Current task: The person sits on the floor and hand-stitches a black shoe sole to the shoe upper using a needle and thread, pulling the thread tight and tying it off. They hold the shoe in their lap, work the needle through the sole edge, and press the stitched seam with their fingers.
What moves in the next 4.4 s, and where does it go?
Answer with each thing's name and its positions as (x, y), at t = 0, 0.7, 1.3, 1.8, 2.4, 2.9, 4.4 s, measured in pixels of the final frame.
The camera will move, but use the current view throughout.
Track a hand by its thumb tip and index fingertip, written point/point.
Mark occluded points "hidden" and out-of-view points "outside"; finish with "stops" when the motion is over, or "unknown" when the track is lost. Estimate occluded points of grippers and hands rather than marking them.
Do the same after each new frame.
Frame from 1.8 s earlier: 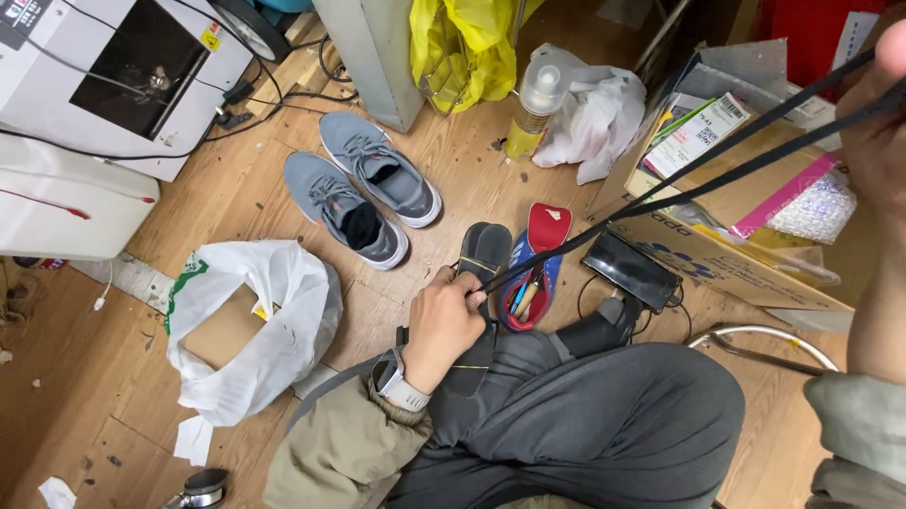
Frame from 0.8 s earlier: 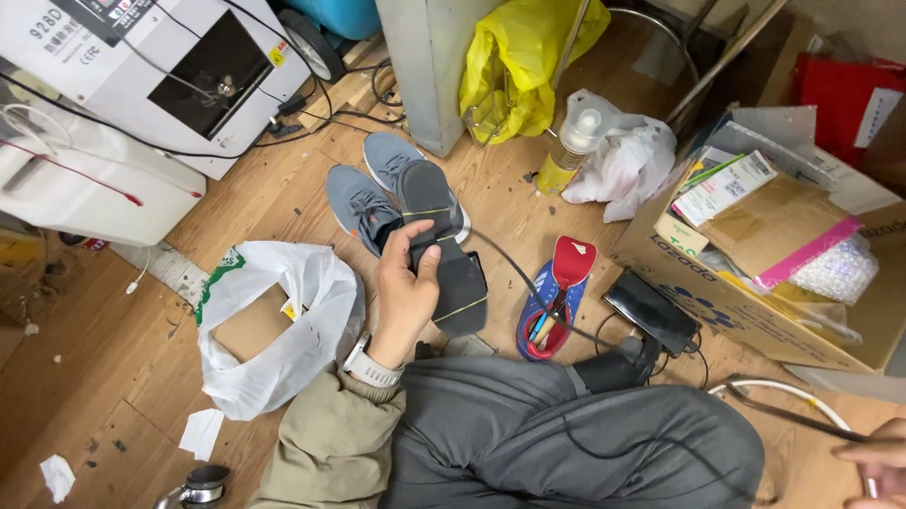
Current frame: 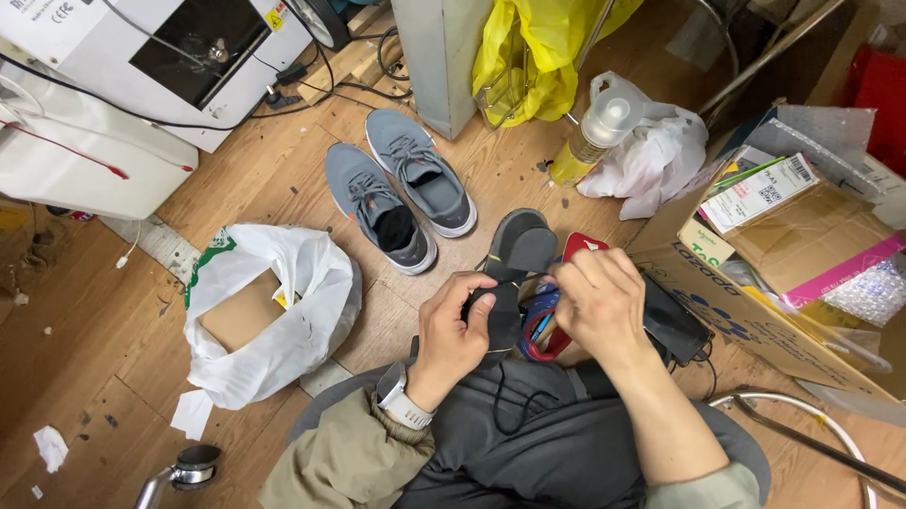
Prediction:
black shoe sole bundle with rubber bands: (504, 287) (498, 288) (497, 283) (499, 289) (496, 286) (501, 290) (498, 311)
black shoelace cord: (527, 286) (522, 402) (520, 399) (517, 400) (513, 400) (514, 399) (512, 303)
left hand: (491, 292)/(495, 283) (479, 292)/(504, 288) (481, 298)/(480, 276) (482, 299)/(479, 278) (477, 300)/(479, 278) (491, 304)/(490, 286) (496, 316)/(504, 304)
right hand: (549, 268)/(555, 286) (509, 300)/(505, 288) (500, 292)/(508, 286) (524, 286)/(519, 266) (504, 296)/(510, 288) (507, 294)/(511, 298) (513, 304)/(510, 299)

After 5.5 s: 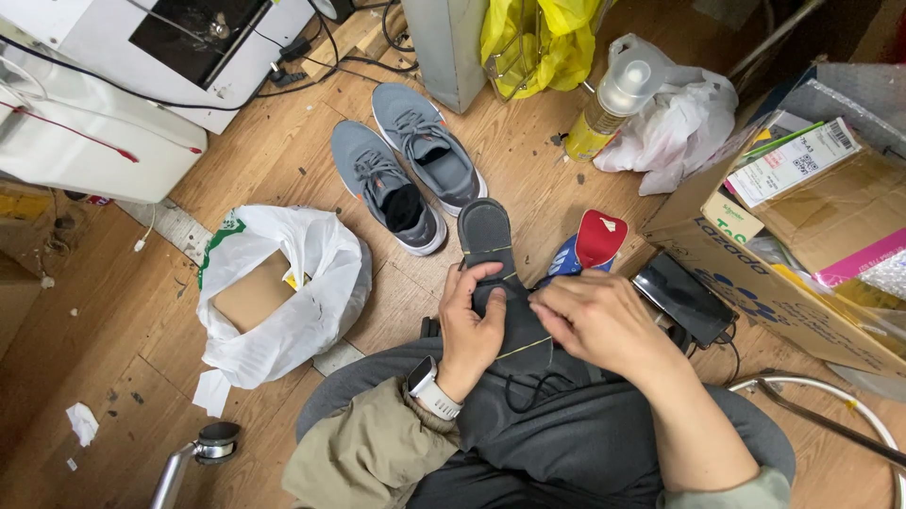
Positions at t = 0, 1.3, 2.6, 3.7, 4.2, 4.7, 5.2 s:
black shoe sole bundle with rubber bands: (501, 288) (514, 294) (506, 294) (524, 303) (521, 305) (520, 305) (523, 313)
black shoelace cord: (527, 294) (537, 379) (531, 287) (530, 298) (536, 378) (529, 295) (537, 297)
left hand: (499, 291)/(504, 266) (517, 302)/(516, 277) (515, 290)/(508, 296) (524, 298)/(527, 301) (521, 302)/(524, 302) (518, 300)/(523, 304) (524, 304)/(524, 305)
right hand: (537, 302)/(552, 314) (530, 290)/(520, 289) (522, 307)/(526, 307) (541, 300)/(536, 288) (534, 304)/(537, 296) (530, 299)/(532, 288) (537, 288)/(532, 284)

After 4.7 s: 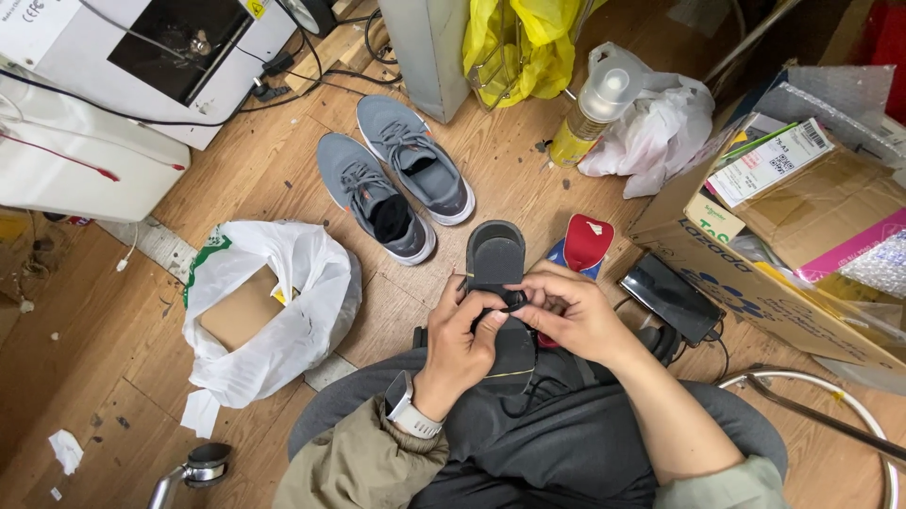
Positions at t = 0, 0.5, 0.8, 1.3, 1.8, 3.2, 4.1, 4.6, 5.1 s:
black shoe sole bundle with rubber bands: (504, 311) (508, 319) (506, 318) (505, 321) (503, 320) (509, 327) (500, 323) (504, 343) (509, 375)
black shoelace cord: (512, 301) (520, 302) (522, 300) (542, 297) (560, 290) (568, 300) (515, 276) (593, 278) (656, 334)
left hand: (502, 306)/(507, 310) (509, 311)/(509, 311) (502, 307)/(502, 305) (505, 307)/(503, 305) (503, 306)/(502, 304) (510, 313)/(509, 311) (499, 307)/(497, 304) (500, 329)/(500, 324) (509, 361)/(509, 358)
right hand: (514, 304)/(515, 294) (519, 294)/(515, 290) (518, 293)/(513, 294) (514, 300)/(508, 289) (550, 273)/(549, 265) (618, 266)/(616, 268) (511, 302)/(513, 302) (707, 234)/(708, 249) (875, 311)/outside

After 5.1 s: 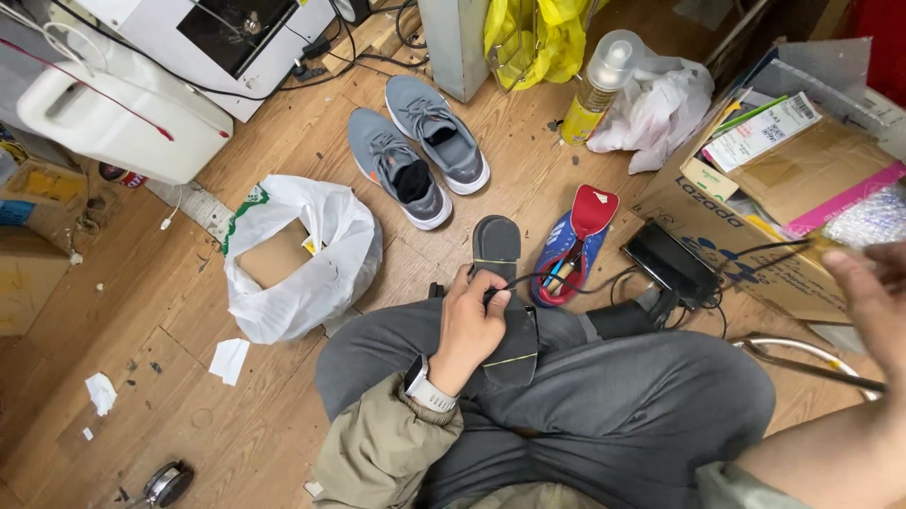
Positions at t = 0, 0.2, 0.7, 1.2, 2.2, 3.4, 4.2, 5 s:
black shoe sole bundle with rubber bands: (505, 303) (521, 323) (508, 339) (492, 327) stops
black shoelace cord: (637, 271) (579, 316) (512, 331) (501, 318) (487, 316) (495, 325) (496, 335) (505, 323)
left hand: (506, 290)/(506, 288) (523, 322)/(526, 320) (511, 351)/(486, 313) (498, 326)/(487, 303) (487, 330)/(473, 297) (501, 332)/(487, 308) (498, 330)/(489, 324) (500, 324)/(502, 330)
right hand: (825, 251)/(864, 253) (575, 331)/(569, 293) (526, 332)/(524, 323) (523, 344)/(515, 331) (510, 326)/(502, 308) (496, 325)/(509, 318) (509, 328)/(510, 330) (511, 329)/(499, 311)

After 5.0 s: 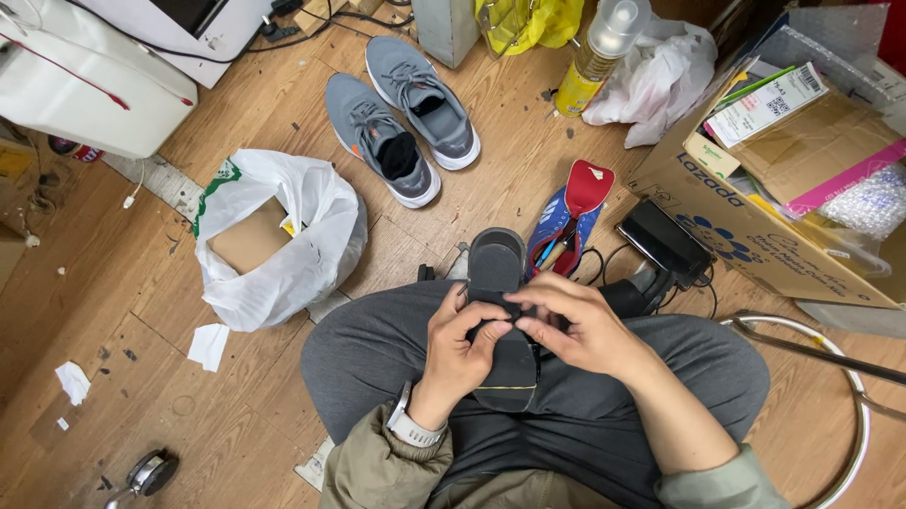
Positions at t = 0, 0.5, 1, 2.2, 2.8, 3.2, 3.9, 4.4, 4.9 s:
black shoe sole bundle with rubber bands: (500, 320) (518, 210) (514, 216) (520, 230) (511, 235) (514, 234) (501, 247) stops
black shoelace cord: (515, 314) (538, 202) (547, 196) (568, 222) (532, 207) (527, 194) (655, 197) (560, 183) (544, 192)
left hand: (510, 315)/(512, 321) (527, 206)/(527, 205) (525, 209)/(521, 210) (527, 219)/(525, 218) (512, 212)/(508, 211) (518, 215)/(514, 212) (503, 236)/(504, 230) (505, 228)/(503, 226) (499, 227)/(499, 228)
right hand: (522, 320)/(509, 301) (542, 192)/(548, 181) (568, 172)/(559, 180) (543, 205)/(544, 208) (582, 243)/(593, 248) (536, 207)/(530, 201) (844, 165)/(849, 160) (621, 195)/(609, 191) (590, 188)/(582, 185)

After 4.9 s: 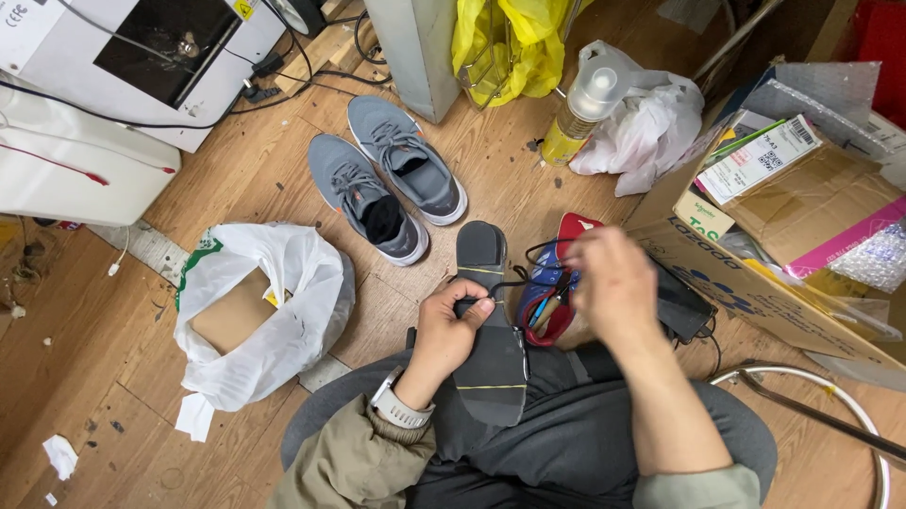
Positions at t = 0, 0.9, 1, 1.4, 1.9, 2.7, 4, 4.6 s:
black shoe sole bundle with rubber bands: (490, 324) (496, 305) (496, 304) (482, 295) (489, 301) (498, 318) (481, 292) (480, 288)
left hand: (490, 303)/(490, 303) (492, 302)/(504, 285) (489, 299)/(502, 282) (483, 298)/(484, 274) (483, 305)/(482, 281) (485, 299)/(498, 272) (478, 291)/(483, 294) (474, 288)/(473, 270)
right hand: (582, 260)/(574, 259) (519, 293)/(518, 291) (522, 294)/(523, 299) (508, 321)/(514, 328) (560, 280)/(545, 304) (509, 314)/(514, 314) (508, 324)/(510, 316) (514, 316)/(508, 317)

